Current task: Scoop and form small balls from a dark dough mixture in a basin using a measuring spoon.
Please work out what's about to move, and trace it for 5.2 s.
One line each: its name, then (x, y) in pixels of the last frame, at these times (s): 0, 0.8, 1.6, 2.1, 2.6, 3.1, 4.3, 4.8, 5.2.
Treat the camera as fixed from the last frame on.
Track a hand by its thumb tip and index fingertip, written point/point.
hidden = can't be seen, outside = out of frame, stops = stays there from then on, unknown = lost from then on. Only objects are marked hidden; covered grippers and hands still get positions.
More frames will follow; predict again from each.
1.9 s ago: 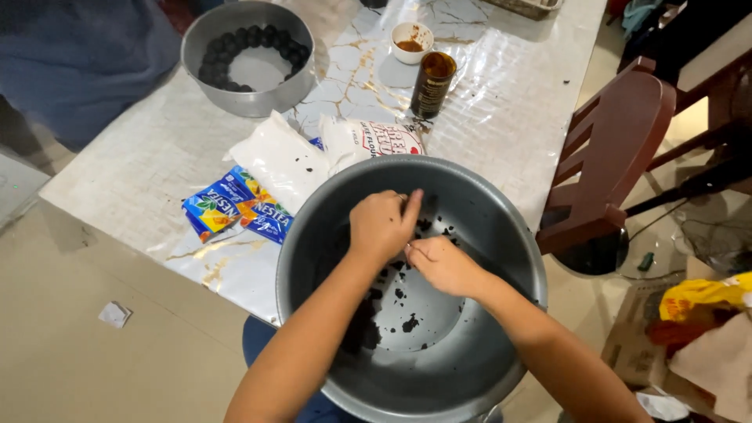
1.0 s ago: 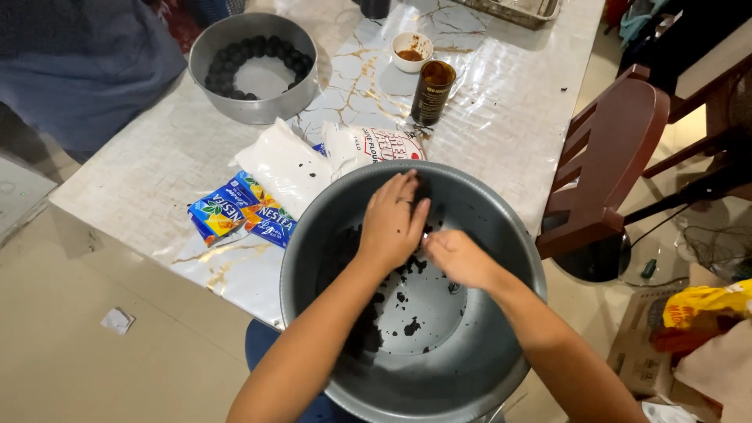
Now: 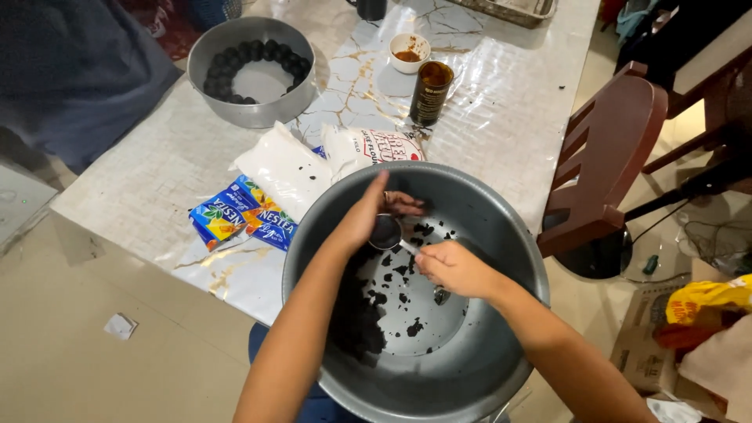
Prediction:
metal measuring spoon set: (404, 244) hidden (436, 231) (404, 266) (404, 266) (416, 250) (393, 252) (398, 263) (398, 259)
scoop of dark dough: (384, 231) hidden (417, 214) hidden hidden hidden (374, 242) hidden hidden
left hand: (386, 176)/(411, 206) (436, 231)/(434, 190) (376, 181)/(395, 168) (392, 204)/(398, 188) (403, 203)/(404, 211) (405, 194)/(413, 205) (353, 189)/(379, 199) (401, 210)/(398, 188) (410, 223)/(404, 194)
right hand: (419, 259)/(435, 275) (418, 251)/(420, 266) (454, 234)/(461, 253) (404, 276)/(420, 287) (410, 279)/(428, 291) (420, 260)/(429, 276) (405, 257)/(419, 277) (399, 271)/(408, 288) (395, 280)/(403, 294)

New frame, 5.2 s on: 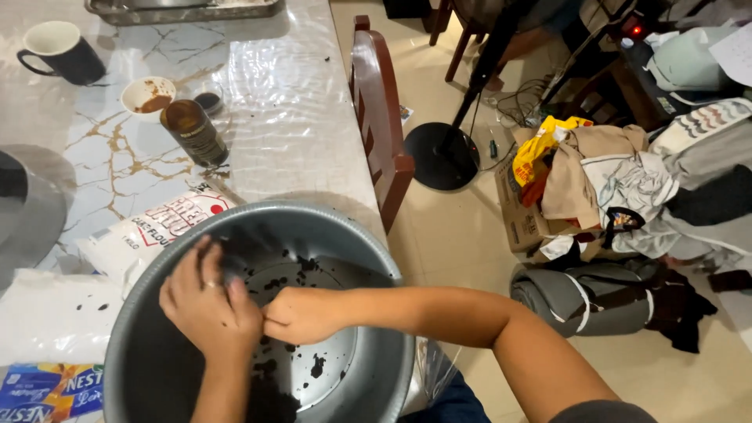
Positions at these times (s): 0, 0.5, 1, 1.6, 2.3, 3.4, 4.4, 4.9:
metal measuring spoon set: (253, 305) (251, 300) (248, 295) (255, 282) (260, 274) (272, 241) (278, 236) (282, 239)
scoop of dark dough: hidden hidden (212, 297) (226, 281) (229, 270) (244, 236) (261, 220) (262, 225)
left hand: (228, 272)/(206, 245) (157, 268)/(167, 243) (137, 254)/(213, 234) (85, 275)/(163, 223) (83, 268)/(164, 208) (219, 272)/(224, 250) (270, 296)/(221, 228) (282, 313)/(261, 253)
right hand: (260, 328)/(281, 332) (267, 317)/(282, 319) (265, 300)/(291, 307) (268, 285)/(292, 293) (272, 279)/(295, 284) (287, 237)/(310, 245) (292, 241)/(306, 260) (289, 245)/(297, 265)

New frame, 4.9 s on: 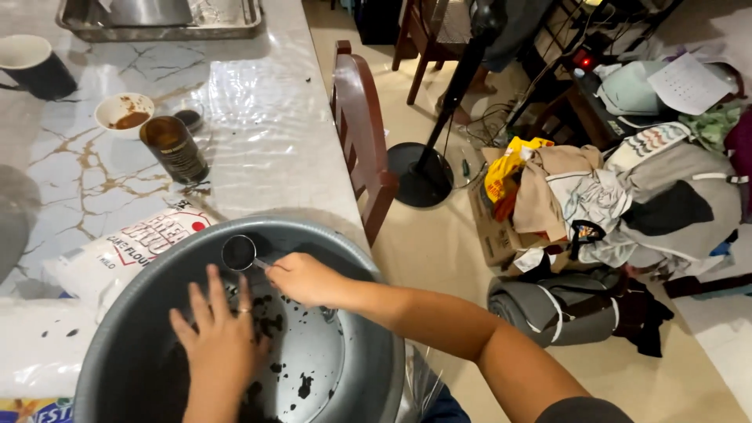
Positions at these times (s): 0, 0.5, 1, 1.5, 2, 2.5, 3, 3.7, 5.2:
metal measuring spoon set: (260, 264) (228, 342) (238, 335) (248, 328) (245, 312) (247, 320) (256, 263) (258, 253) hidden
scoop of dark dough: (239, 251) (199, 348) hidden hidden hidden hidden (227, 253) (230, 243) hidden
left hand: (261, 340)/(238, 280) (128, 296)/(184, 287) (261, 305)/(250, 285) (207, 279)/(204, 286) (178, 269)/(224, 270) (211, 269)/(144, 238) (225, 287)/(180, 247) (222, 285)/(209, 271) (241, 281)/(223, 272)
right hand: (266, 270)/(276, 290) (247, 342)/(263, 351) (261, 339)/(268, 341) (263, 334)/(280, 334) (260, 316)/(285, 321) (257, 333)/(282, 331) (269, 269)/(283, 288) (265, 265)/(283, 274) (265, 339)/(286, 336)

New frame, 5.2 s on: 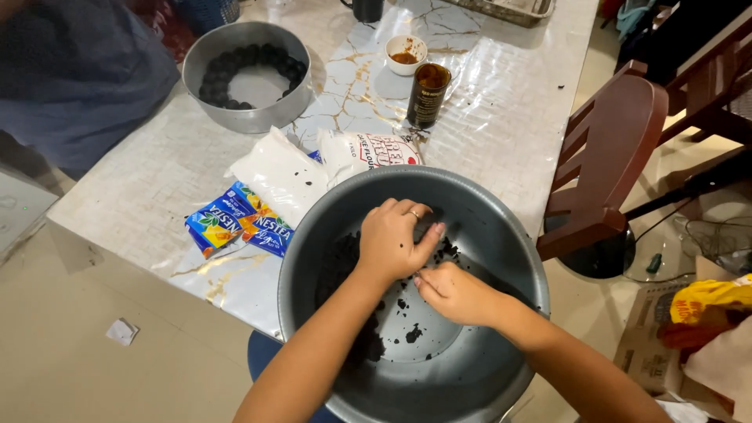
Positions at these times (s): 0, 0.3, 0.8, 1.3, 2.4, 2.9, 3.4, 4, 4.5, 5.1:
metal measuring spoon set: hidden (405, 266) (412, 270) (410, 265) (433, 240) (419, 247) (419, 251) (439, 255) (364, 299) (403, 277)
scoop of dark dough: hidden (386, 254) (387, 252) (389, 250) (415, 214) (312, 174) hidden hidden hidden hidden
left hand: (441, 229)/(429, 213) (395, 191)/(389, 185) (403, 211)/(409, 202) (358, 185)/(362, 184) (425, 224)/(423, 233) (326, 174)/(344, 196) (312, 193)/(326, 186) (320, 172)/(318, 175) (336, 165)/(311, 138) (358, 175)/(366, 173)
right hand: (417, 284)/(431, 293) (415, 280)/(428, 292) (415, 283)/(431, 292) (423, 277)/(439, 290) (440, 255)/(451, 275) (428, 262)/(439, 283) (428, 266)/(442, 288) (440, 272)/(448, 275) (384, 320)/(394, 323) (419, 283)/(440, 284)

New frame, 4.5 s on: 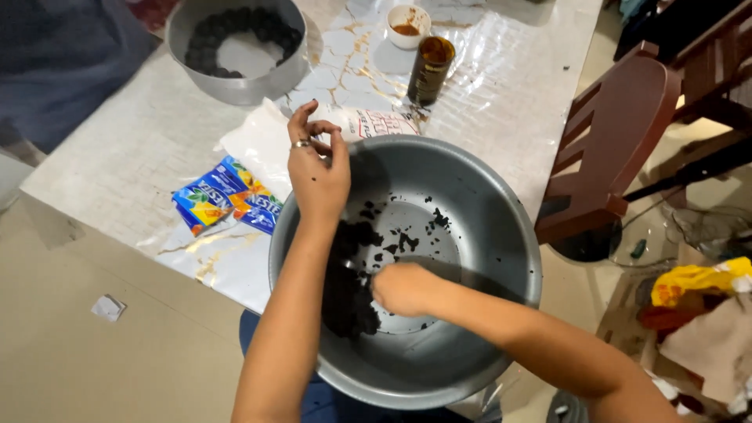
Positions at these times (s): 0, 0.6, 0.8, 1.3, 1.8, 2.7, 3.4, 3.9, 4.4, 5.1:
metal measuring spoon set: (362, 274) (404, 251) (415, 223) (424, 239) (433, 255) (480, 212) (404, 256) (401, 270) (414, 278) (406, 244)
scoop of dark dough: hidden hidden (392, 216) (404, 224) (414, 231) (463, 190) (382, 238) hidden hidden (388, 226)
left hand: (337, 131)/(310, 101) (360, 143)/(368, 142) (401, 169)/(420, 182) (436, 204)/(428, 201) (382, 168)/(399, 192) (275, 215)/(322, 193) (347, 196)/(371, 195) (392, 199)/(393, 188) (412, 205)/(408, 198) (353, 169)/(383, 184)
right hand: (382, 295)/(393, 297) (420, 258)/(441, 259) (427, 229)/(452, 235) (416, 249)/(417, 255) (439, 273)/(449, 295) (491, 222)/(507, 241) (416, 266)/(431, 283) (404, 283)/(420, 296) (411, 267)/(419, 286) (417, 263)/(416, 276)

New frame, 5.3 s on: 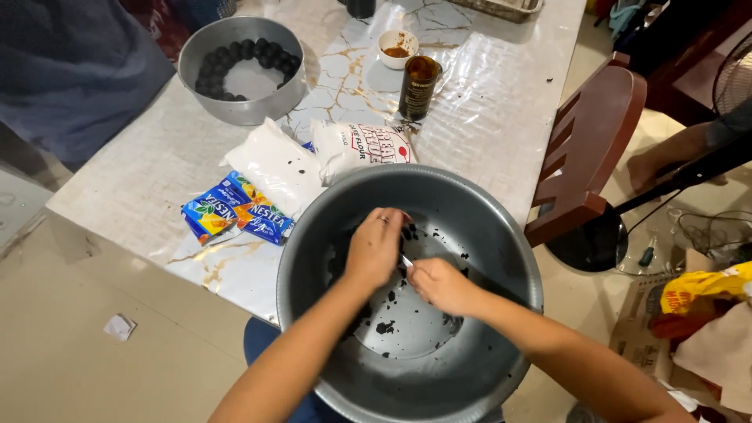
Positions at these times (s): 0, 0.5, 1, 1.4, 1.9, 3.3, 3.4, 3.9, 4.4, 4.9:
metal measuring spoon set: (407, 262) (389, 290) (399, 276) (392, 264) (385, 258) (427, 257) (425, 257) (409, 267) (405, 264) (394, 264)
scoop of dark dough: (377, 249) (364, 277) hidden hidden hidden hidden hidden hidden hidden (372, 259)
left hand: (389, 207)/(403, 218) (351, 182)/(371, 198) (374, 203)/(395, 213) (360, 185)/(378, 214) (323, 177)/(353, 195) (425, 229)/(408, 203) (426, 229)/(410, 201) (421, 222)/(405, 231) (426, 223)/(394, 241) (397, 205)/(384, 244)
right hand: (410, 272)/(416, 288) (401, 301)/(417, 315) (399, 285)/(409, 292) (394, 282)/(404, 287) (399, 287)/(387, 273) (418, 255)/(421, 257) (418, 258)/(420, 261) (408, 277)/(425, 290) stops

